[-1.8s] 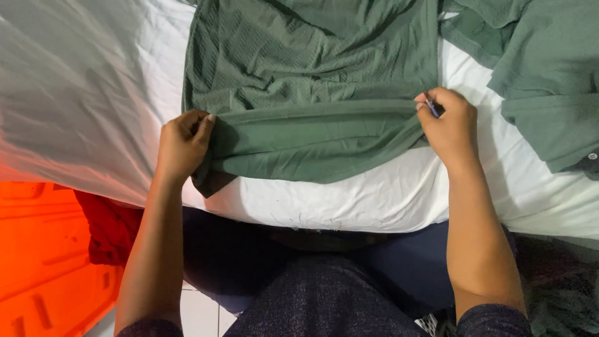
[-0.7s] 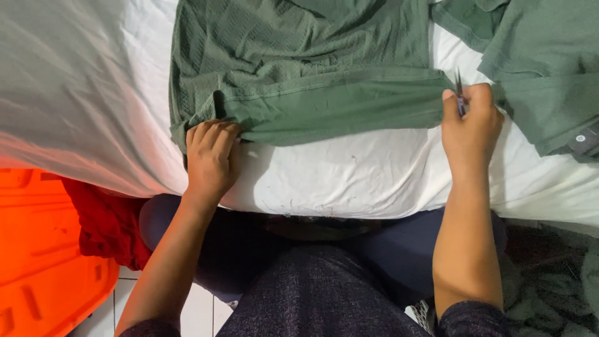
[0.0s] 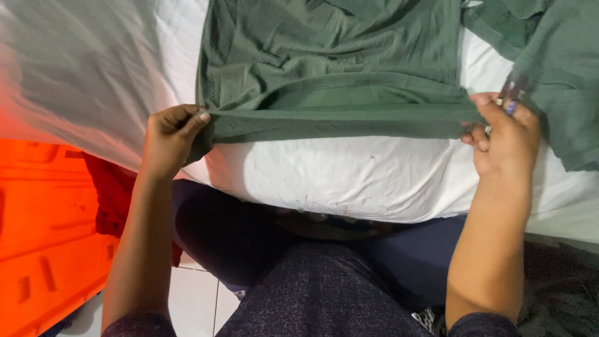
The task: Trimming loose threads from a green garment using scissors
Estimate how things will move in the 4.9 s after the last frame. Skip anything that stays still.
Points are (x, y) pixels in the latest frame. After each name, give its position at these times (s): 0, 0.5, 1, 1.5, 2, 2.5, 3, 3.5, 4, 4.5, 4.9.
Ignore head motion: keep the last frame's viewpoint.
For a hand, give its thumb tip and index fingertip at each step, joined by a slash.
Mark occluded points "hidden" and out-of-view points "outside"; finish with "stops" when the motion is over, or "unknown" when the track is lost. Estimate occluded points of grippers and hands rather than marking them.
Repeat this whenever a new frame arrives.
green textured shirt: (331, 61) (326, 70) (325, 82) (328, 77) (327, 78) (326, 82) (326, 78) (330, 83) (330, 81) (325, 79) (316, 88)
purple-handled thread snips: (510, 96) (501, 146) (381, 170) (400, 119) (397, 125) (400, 122) (409, 121) (406, 125) (401, 209) (427, 146) (460, 142)
left hand: (208, 115)/(210, 121) (203, 129)/(210, 133) (205, 96)/(201, 103) (207, 91)/(203, 93) (342, 126)/(340, 122) (339, 209)/(320, 204) (384, 224)/(378, 223) (377, 164)/(374, 167) (309, 167)/(308, 128) (271, 157)/(271, 149) (245, 182)/(253, 179)
right hand: (481, 99)/(478, 101) (478, 143)/(472, 148) (364, 193)/(369, 162) (394, 123)/(391, 124) (391, 129)/(390, 127) (391, 124)/(389, 125) (396, 122)/(395, 122) (394, 128)/(396, 128) (393, 217)/(384, 207) (418, 153)/(420, 144) (441, 142)/(447, 146)

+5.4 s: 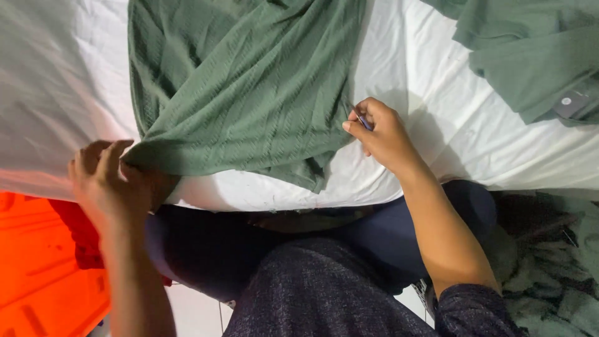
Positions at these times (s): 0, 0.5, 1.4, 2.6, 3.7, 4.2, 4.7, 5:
green textured shirt: (245, 84) (239, 80) (238, 91) (243, 82) (232, 22) (237, 51) (235, 49) (235, 46)
purple-handled thread snips: (361, 119) (315, 114) (351, 144) (365, 199) (349, 31) (416, 21) (384, 102) (372, 136)
left hand: (126, 170)/(130, 147) (301, 172)/(303, 161) (275, 178)/(277, 178) (302, 193)/(298, 167) (82, 166)/(76, 162) (38, 141)/(37, 146) (229, 124)/(221, 110) (162, 132)/(159, 131)
right hand: (348, 124)/(353, 125) (316, 115)/(317, 105) (337, 151)/(335, 136) (347, 210)/(360, 212) (345, 45)/(349, 21) (393, 29)/(394, 39) (376, 131)/(382, 91) (357, 150)/(351, 126)

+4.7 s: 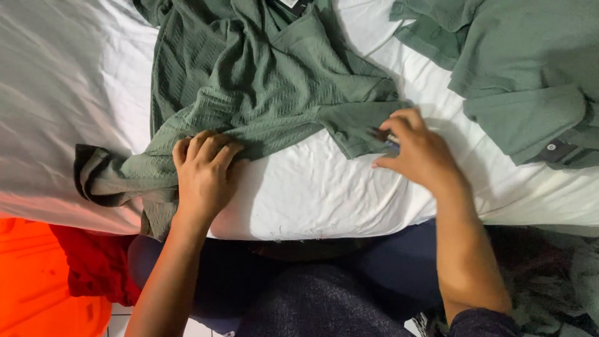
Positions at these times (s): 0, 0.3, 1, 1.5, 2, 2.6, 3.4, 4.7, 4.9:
green textured shirt: (253, 89) (252, 87) (237, 105) (226, 123) (221, 118) (239, 122) (238, 126) (236, 111) (232, 112)
purple-handled thread snips: (387, 139) (376, 170) (344, 134) (334, 191) (313, 87) (398, 125) (306, 126) (292, 125) (283, 127)
left hand: (243, 156)/(236, 143) (177, 162)/(176, 161) (259, 175)/(259, 177) (174, 204)/(185, 207) (265, 164)/(256, 131) (275, 168)/(272, 161) (295, 187)/(301, 183) (260, 116)/(260, 120) (253, 115)/(255, 120)
right hand: (379, 165)/(385, 130) (362, 183)/(356, 161) (316, 140)/(329, 134) (329, 196)/(327, 185) (305, 96)/(321, 80) (384, 127)/(384, 126) (308, 125)/(302, 118) (292, 127)/(290, 123) (289, 125)/(285, 124)

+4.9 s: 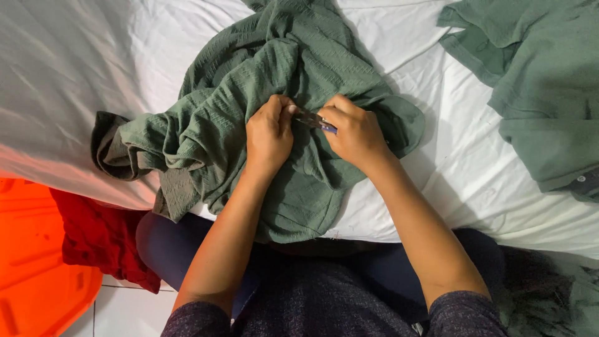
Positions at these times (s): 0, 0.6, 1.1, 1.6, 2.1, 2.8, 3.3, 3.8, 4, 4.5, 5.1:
green textured shirt: (267, 98) (266, 102) (266, 117) (271, 124) (272, 120) (267, 112) (262, 119) (273, 118) (272, 120) (266, 120) (260, 123)
purple-handled thread snips: (317, 122) (375, 175) (372, 179) (380, 163) (366, 206) (386, 153) (357, 195) (395, 126) (419, 140) (372, 176) (390, 179)
left hand: (291, 105)/(292, 110) (286, 118)/(289, 124) (336, 255)/(323, 246) (294, 174)/(292, 149) (332, 215)/(317, 171) (231, 195)/(237, 204) (299, 204)/(303, 179) (325, 188)/(331, 159) (314, 216)/(318, 181) (281, 213)/(276, 213) (297, 214)/(291, 214)
right hand: (324, 121)/(321, 118) (353, 177)/(355, 185) (343, 183)/(354, 172) (356, 159)/(359, 157) (362, 208)/(359, 208) (373, 152)/(376, 141) (356, 189)/(348, 182) (379, 129)/(379, 132) (399, 152)/(404, 165) (361, 186)/(374, 169) (355, 173)/(369, 164)

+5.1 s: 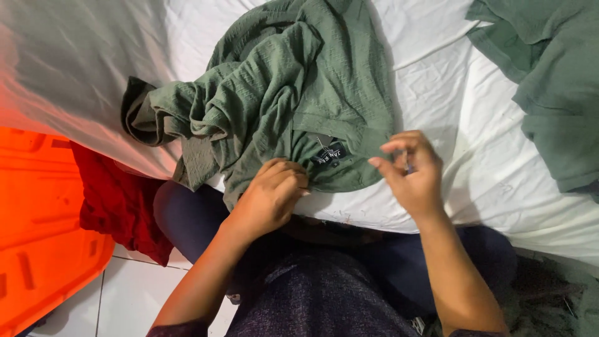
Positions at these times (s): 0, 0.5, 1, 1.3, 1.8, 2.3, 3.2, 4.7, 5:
green textured shirt: (285, 94) (282, 94) (272, 98) (272, 98) (271, 95) (271, 94) (272, 89) stops
purple-handled thread snips: (407, 163) (294, 131) (338, 135) (345, 133) (314, 139) (293, 160) (291, 149) (299, 151) (291, 157)
left hand: (312, 189)/(306, 189) (275, 138)/(263, 108) (275, 142)/(257, 104) (287, 132)/(283, 120) (266, 117)/(265, 122) (268, 118)/(268, 121) (274, 125)/(272, 130) stops
right hand: (372, 155)/(387, 147) (290, 133)/(291, 124) (322, 131)/(321, 136) (330, 132)/(327, 141) (294, 137)/(301, 135) (295, 147)/(278, 157) (295, 136)/(280, 148) (297, 139)/(286, 148) (297, 149)/(277, 163)

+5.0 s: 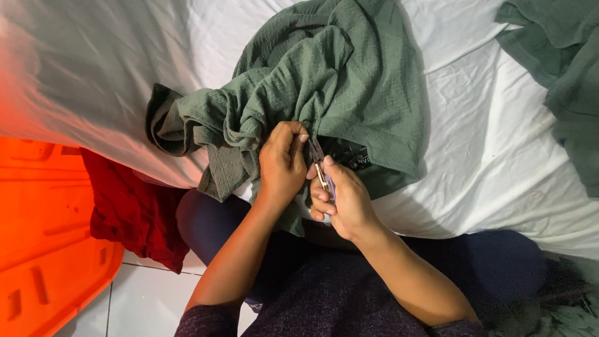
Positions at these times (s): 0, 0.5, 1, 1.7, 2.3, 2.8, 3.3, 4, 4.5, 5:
green textured shirt: (309, 100) (312, 99) (311, 100) (310, 115) (310, 115) (307, 116) (303, 116) (329, 121) (311, 111) (314, 109)
purple-handled thread snips: (321, 167) (319, 158) (326, 157) (342, 192) (382, 154) (374, 174) (421, 154) (497, 175) (453, 104) (453, 111)
left hand: (303, 133)/(304, 139) (306, 135)/(306, 144) (298, 137)/(301, 146) (309, 203)/(319, 193) (318, 144)/(307, 126) (320, 207)/(318, 175) (278, 199)/(281, 196) (231, 157)/(251, 121) (302, 136)/(293, 125) (305, 162)/(295, 113)
right hand: (328, 158)/(307, 173) (324, 143)/(309, 159) (335, 145)/(316, 160) (339, 204)/(338, 191) (366, 160)/(365, 156) (356, 178)/(360, 169) (419, 152)/(421, 142) (457, 184)/(459, 162) (428, 101)/(434, 126) (428, 105)/(436, 132)

